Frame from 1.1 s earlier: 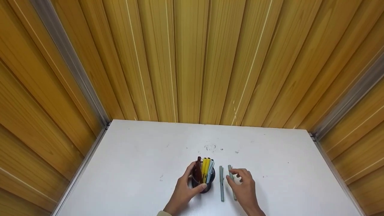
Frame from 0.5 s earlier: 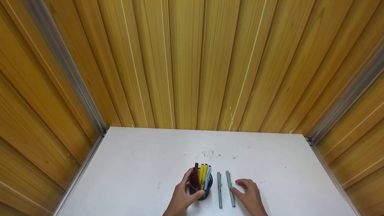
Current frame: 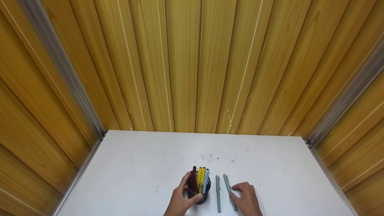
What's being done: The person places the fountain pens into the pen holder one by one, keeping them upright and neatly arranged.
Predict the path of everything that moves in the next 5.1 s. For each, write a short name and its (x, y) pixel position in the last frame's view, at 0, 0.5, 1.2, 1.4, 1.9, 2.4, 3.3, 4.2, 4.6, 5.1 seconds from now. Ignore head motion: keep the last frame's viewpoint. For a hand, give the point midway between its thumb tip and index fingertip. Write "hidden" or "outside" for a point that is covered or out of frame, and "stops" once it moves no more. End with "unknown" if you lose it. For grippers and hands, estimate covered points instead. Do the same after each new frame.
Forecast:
gray-green fountain pen: (230, 193) (230, 191) (231, 182) (228, 179) (215, 176) (206, 180) (200, 183) stops
gray-green fountain pen: (218, 193) (218, 193) (218, 193) (218, 193) (218, 193) (218, 193) (218, 193) (218, 193) (222, 192) (225, 189)
right hand: (233, 192) (232, 191) (232, 181) (231, 177) (219, 176) (209, 181) (221, 189) (219, 192) (222, 192) (226, 192)

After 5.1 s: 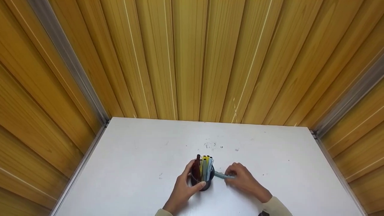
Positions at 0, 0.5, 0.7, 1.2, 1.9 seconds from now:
gray-green fountain pen: (229, 178) (234, 169) (235, 164) (218, 163) (212, 162)
right hand: (229, 180) (239, 172) (240, 168) (223, 168) (214, 165)

